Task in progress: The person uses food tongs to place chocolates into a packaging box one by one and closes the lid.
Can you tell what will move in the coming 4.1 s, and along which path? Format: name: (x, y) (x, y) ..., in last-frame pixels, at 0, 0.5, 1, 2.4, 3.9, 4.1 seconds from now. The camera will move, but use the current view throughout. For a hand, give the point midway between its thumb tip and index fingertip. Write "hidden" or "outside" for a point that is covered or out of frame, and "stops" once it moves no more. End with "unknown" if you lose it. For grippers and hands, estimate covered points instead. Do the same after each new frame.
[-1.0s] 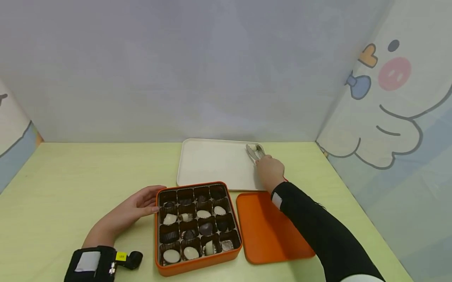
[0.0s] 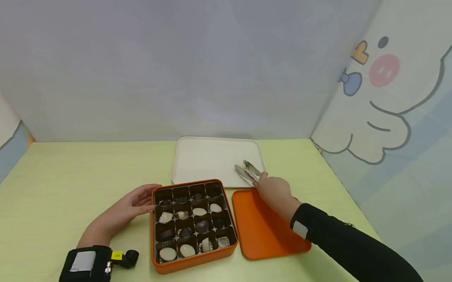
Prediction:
metal tongs with red handles: (257, 179) (256, 188) (255, 208) (267, 204) (269, 170) (269, 171)
white chocolate piece: (242, 167) (236, 175) (223, 210) (223, 240) stops
right hand: (253, 179) (252, 188) (248, 202) (254, 197) (257, 169) (257, 167)

